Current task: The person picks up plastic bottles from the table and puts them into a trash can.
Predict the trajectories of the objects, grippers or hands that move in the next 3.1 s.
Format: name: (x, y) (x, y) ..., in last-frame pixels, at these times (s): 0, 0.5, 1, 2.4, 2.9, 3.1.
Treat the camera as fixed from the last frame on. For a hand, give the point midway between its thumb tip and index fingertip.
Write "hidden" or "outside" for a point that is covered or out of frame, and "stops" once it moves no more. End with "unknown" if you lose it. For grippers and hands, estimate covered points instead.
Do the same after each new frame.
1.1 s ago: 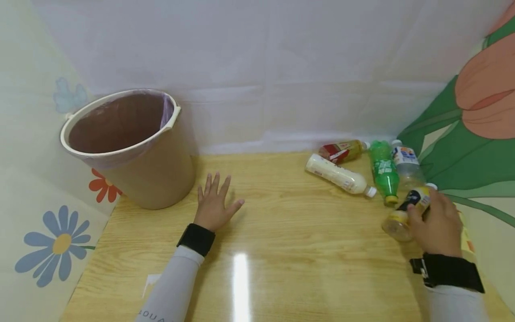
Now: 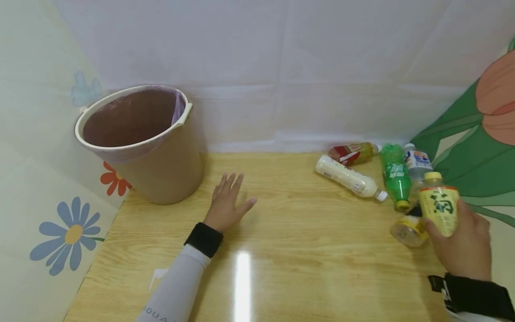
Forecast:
yellow-label tea bottle with yellow cap: (441, 211) (317, 197) (287, 210) (95, 116) (108, 125) (128, 139)
yellow and navy bottle with white cap: (416, 221) (416, 221) (416, 221) (432, 217) (444, 219) (444, 208)
left hand: (259, 186) (283, 180) (290, 188) (89, 97) (110, 108) (104, 104)
right hand: (457, 210) (329, 198) (297, 212) (437, 217) (454, 224) (454, 218)

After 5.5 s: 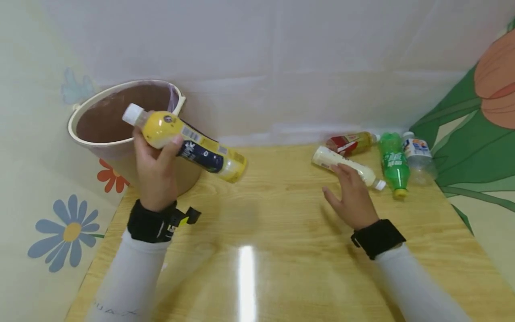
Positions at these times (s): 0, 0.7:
yellow and navy bottle with white cap: (192, 146) (64, 108)
left hand: (176, 125) (46, 87)
right hand: (340, 178) (364, 167)

